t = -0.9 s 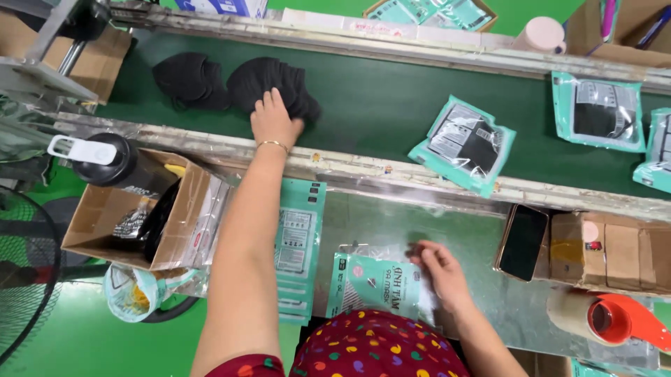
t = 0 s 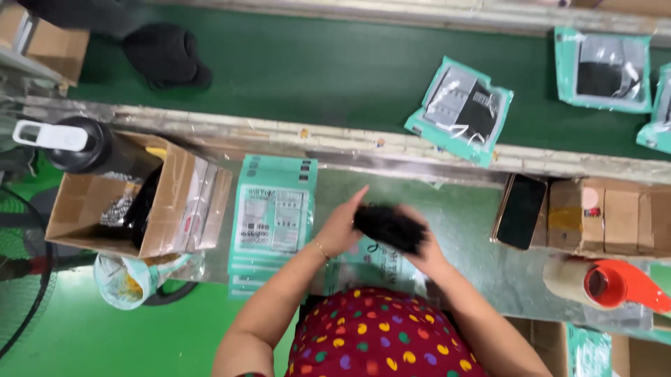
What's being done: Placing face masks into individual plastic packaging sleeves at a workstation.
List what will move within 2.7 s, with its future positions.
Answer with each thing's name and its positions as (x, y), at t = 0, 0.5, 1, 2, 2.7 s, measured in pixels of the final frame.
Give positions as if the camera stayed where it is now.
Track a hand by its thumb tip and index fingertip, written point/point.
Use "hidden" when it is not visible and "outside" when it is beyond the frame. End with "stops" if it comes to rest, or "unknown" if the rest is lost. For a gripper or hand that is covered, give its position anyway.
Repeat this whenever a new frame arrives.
stack of black face masks: (390, 227) (394, 227) (399, 223) (401, 213) hidden
teal plastic packaging sleeve: (275, 209) (276, 208) (297, 215) (334, 225) (362, 261)
left hand: (370, 241)/(369, 191) (283, 174)/(276, 165) (315, 206)/(314, 201) (368, 237)/(375, 225) (375, 216)/(373, 214)
right hand: (387, 250)/(400, 212) (399, 239)/(395, 222) (384, 240)/(383, 223) (381, 236)/(378, 224) (367, 249)/(363, 241)

